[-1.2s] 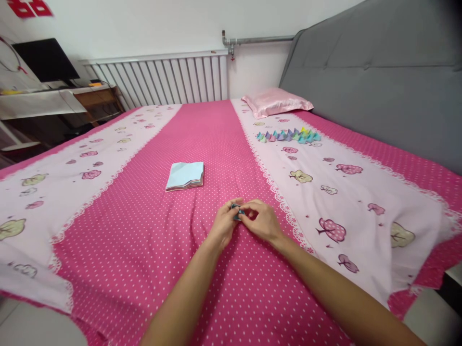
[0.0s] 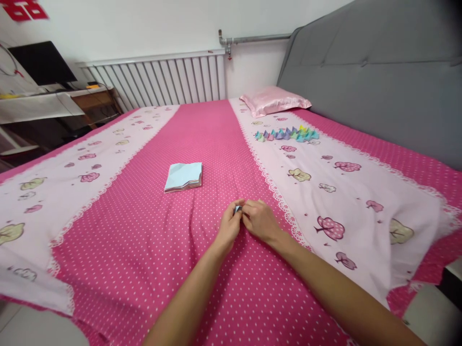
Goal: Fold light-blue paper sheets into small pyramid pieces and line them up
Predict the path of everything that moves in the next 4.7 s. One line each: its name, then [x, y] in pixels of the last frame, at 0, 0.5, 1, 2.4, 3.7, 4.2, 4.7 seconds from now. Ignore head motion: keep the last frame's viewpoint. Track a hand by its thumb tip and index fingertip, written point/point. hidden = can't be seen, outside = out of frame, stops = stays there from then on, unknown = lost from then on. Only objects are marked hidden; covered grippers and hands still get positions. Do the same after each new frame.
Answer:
left hand: [243, 211]/[245, 201] [242, 213]/[245, 202] [238, 205]/[240, 201] [233, 206]/[236, 200] [244, 207]/[244, 199] [249, 210]/[248, 200] [245, 208]/[244, 199]

